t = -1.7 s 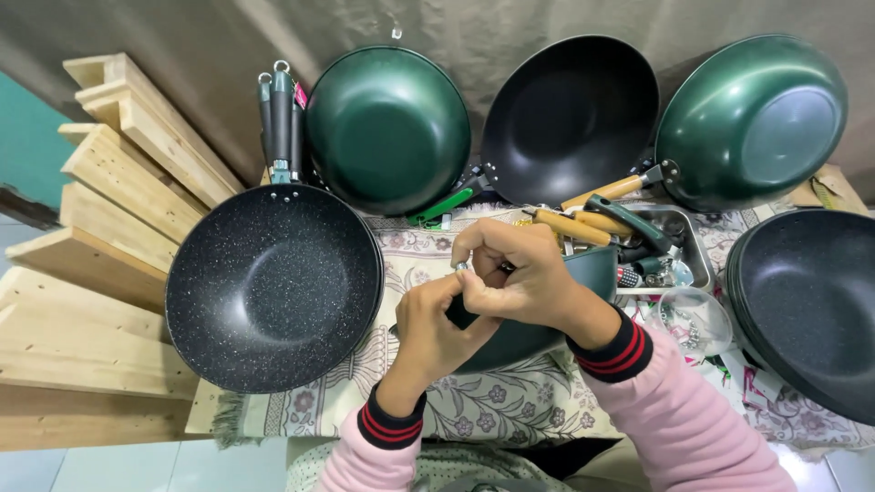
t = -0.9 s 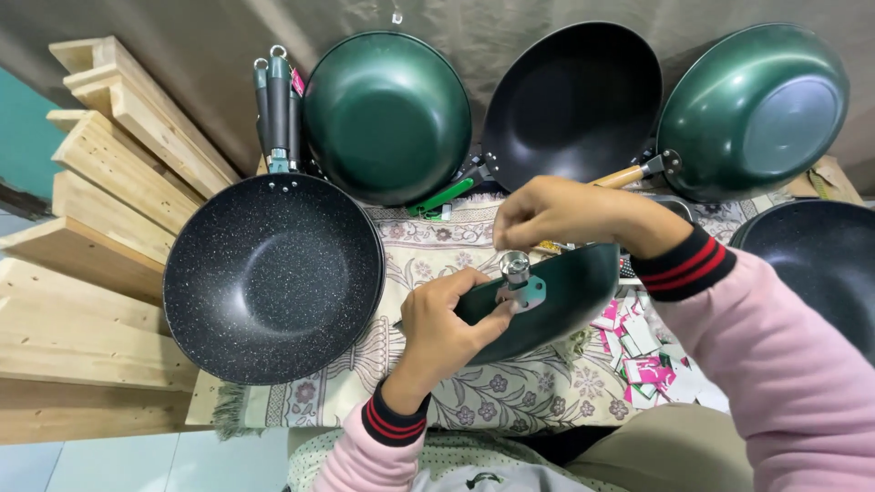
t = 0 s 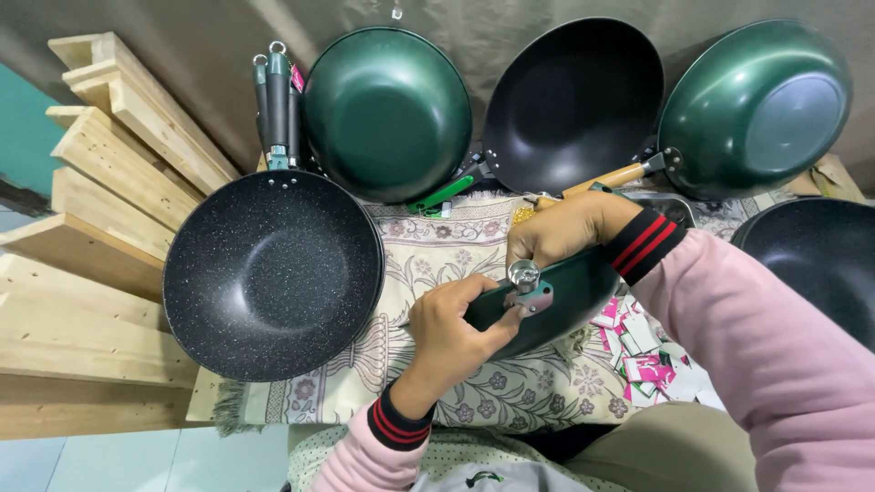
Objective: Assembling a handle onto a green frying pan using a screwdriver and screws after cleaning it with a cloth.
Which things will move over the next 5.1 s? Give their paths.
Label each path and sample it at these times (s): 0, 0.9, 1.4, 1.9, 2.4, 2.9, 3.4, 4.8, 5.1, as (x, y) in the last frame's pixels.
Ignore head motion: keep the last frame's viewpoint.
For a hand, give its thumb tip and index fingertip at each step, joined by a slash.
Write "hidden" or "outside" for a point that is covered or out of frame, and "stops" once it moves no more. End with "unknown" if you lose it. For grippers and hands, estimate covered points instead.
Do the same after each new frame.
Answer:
green frying pan: (540, 309) (548, 315) (551, 327) (532, 292) (540, 276) (484, 256) (485, 258) (493, 259) (495, 258)
metal handle bracket: (528, 288) (529, 287) (534, 301) (528, 311) (512, 297) (450, 250) (451, 253) (460, 259) (462, 260)
left hand: (523, 307)/(501, 303) (526, 304)/(505, 297) (534, 323)/(513, 338) (526, 321)/(506, 340) (522, 317)/(515, 320) (464, 270)/(461, 283) (467, 273)/(458, 296) (474, 270)/(465, 313) (478, 274)/(468, 311)
right hand: (522, 293)/(538, 286) (564, 294)/(558, 301) (539, 308)/(559, 318) (538, 305)/(525, 286) (552, 279)/(541, 225) (695, 302)/(694, 299) (676, 313)/(679, 314) (670, 307)/(672, 305) (678, 301)/(680, 303)

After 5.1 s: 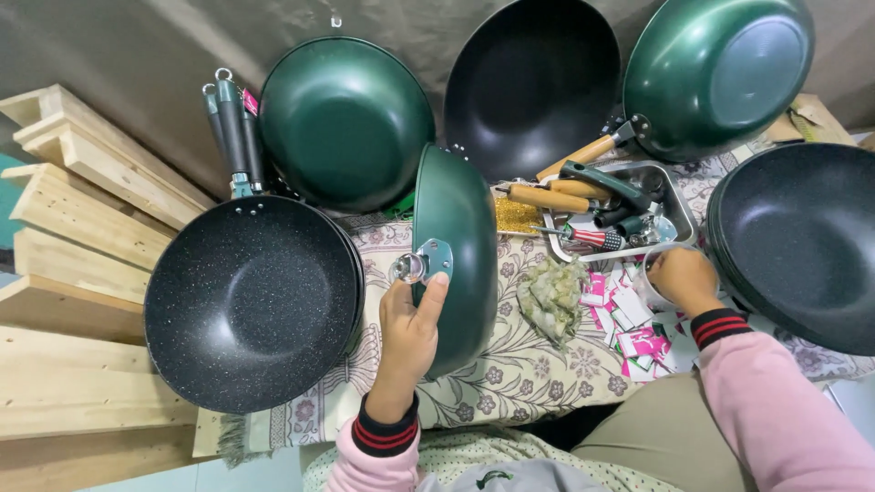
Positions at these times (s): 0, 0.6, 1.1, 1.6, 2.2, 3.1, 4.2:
green frying pan: (455, 257) (459, 259) (469, 244) (472, 241) (478, 243) stops
metal handle bracket: (422, 264) (432, 267) (445, 267) (454, 269) (457, 274) stops
small metal nut: hidden (570, 234) (467, 261) (470, 262) (474, 269) (468, 271) (478, 279)
left hand: (439, 275)/(437, 314) (448, 275)/(452, 305) (465, 274)/(475, 288) (470, 277)/(479, 284) (472, 282)/(479, 291) (466, 283)/(472, 301) (471, 283)/(481, 290)
right hand: (660, 267)/(663, 269) (578, 230)/(580, 227) (474, 264)/(473, 264) (476, 268)/(473, 274) (480, 269)/(473, 270) (475, 273)/(469, 271) (480, 284)/(484, 276)

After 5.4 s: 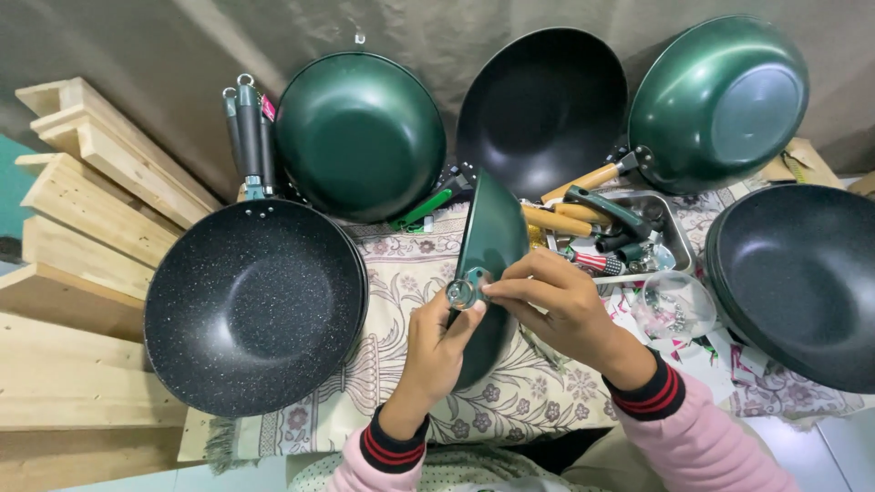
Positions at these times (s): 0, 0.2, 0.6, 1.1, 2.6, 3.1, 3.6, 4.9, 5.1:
left hand: (479, 309)/(490, 290) (480, 309)/(491, 288) (478, 311)/(485, 293) (481, 310)/(482, 315) (477, 301)/(468, 333) (482, 296)/(469, 329) (476, 296)/(470, 325) (467, 289)/(464, 327) (467, 294)/(461, 331)

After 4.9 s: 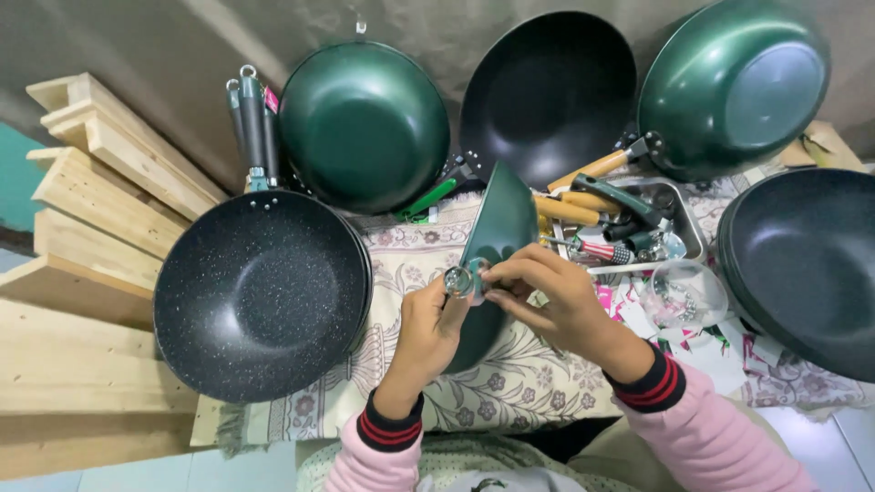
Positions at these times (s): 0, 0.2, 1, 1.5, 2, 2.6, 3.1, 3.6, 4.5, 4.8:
green frying pan: (495, 251) (491, 255) (503, 279) (507, 298) (504, 296) (505, 274) (508, 274) (502, 284) (504, 284) (500, 291)
metal handle bracket: (465, 279) (465, 281) (478, 301) (488, 311) (485, 302) (459, 294) (459, 298) (473, 302) (480, 301) (482, 306)
small metal screw: hidden hidden hidden hidden hidden hidden hidden hidden (590, 218) (494, 250)
left hand: (472, 273)/(469, 312) (473, 278)/(466, 316) (475, 295)/(476, 325) (483, 306)/(486, 315) (486, 295)/(480, 305) (460, 290)/(452, 296) (460, 293)/(456, 295) (468, 290)/(468, 311) (479, 291)/(479, 307) (480, 300)/(479, 313)
right hand: (490, 288)/(489, 277) (492, 286)/(490, 282) (518, 255)/(509, 246) (501, 276)/(512, 269) (501, 271)/(511, 262) (674, 282)/(667, 275) (681, 292)/(688, 290) (666, 294)/(674, 293) (594, 223)/(595, 212) (503, 245)/(492, 244)

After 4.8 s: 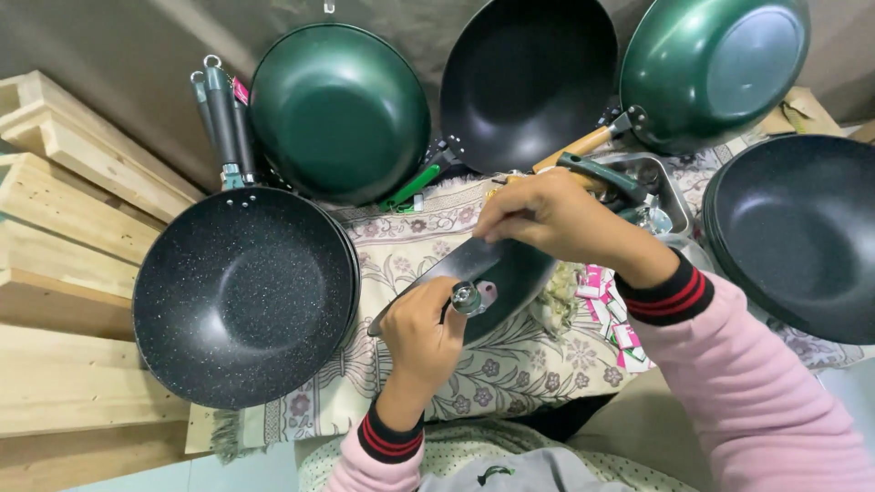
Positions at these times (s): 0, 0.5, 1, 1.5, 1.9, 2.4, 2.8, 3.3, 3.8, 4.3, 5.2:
green frying pan: (489, 280) (481, 290) (478, 290) (487, 285) (484, 284) (476, 272) (487, 261) (461, 249) (460, 245) (456, 246) (458, 237)
metal handle bracket: (472, 297) (475, 303) (476, 300) (482, 301) (478, 302) (489, 320) (472, 308) (434, 290) (435, 288) (435, 287) (454, 292)
left hand: (469, 291)/(470, 303) (471, 299)/(470, 306) (472, 291)/(471, 303) (481, 297)/(472, 295) (480, 298)/(469, 293) (471, 330)/(475, 318) (477, 311)/(483, 288) (440, 278)/(459, 274) (440, 279)/(457, 272) (439, 278)/(453, 271) (456, 284)/(469, 278)
right hand: (491, 232)/(479, 232) (495, 276)/(469, 283) (487, 276)/(464, 276) (496, 271)/(461, 278) (512, 284)/(450, 263) (527, 282)/(475, 274) (603, 209)/(603, 185) (654, 265)/(650, 261) (646, 269)/(640, 264) (642, 271)/(641, 268) (478, 261)/(474, 258)

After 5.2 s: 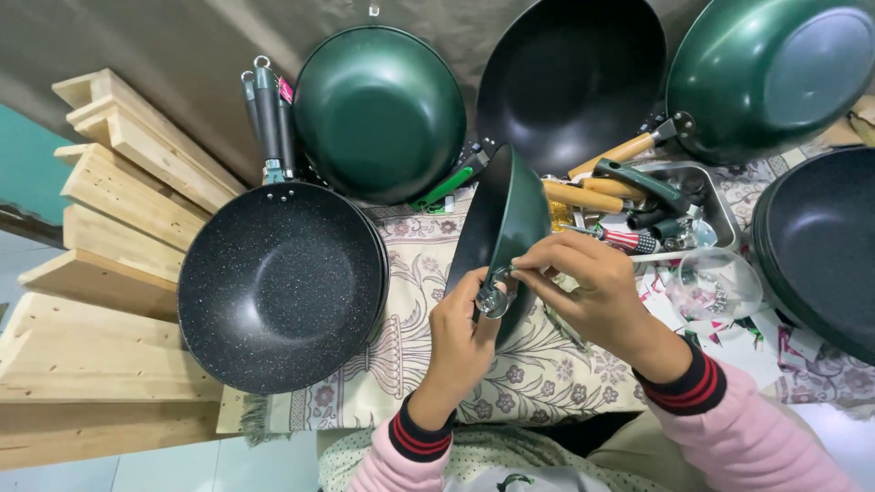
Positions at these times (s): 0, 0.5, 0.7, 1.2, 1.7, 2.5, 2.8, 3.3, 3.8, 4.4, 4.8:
green frying pan: (502, 241) (506, 240) (508, 242) (503, 245) (501, 247) (493, 249) (496, 246) (495, 243) (498, 241) (495, 246) (482, 253)
right hand: (521, 266)/(516, 262) (514, 273)/(513, 280) (514, 275)/(512, 279) (519, 276)/(518, 279) (521, 277)/(516, 275) (520, 275)/(517, 275) (525, 276)/(526, 272) (520, 290)/(520, 287) (521, 285)/(517, 273) (523, 274)/(510, 275) (522, 277)/(514, 275)

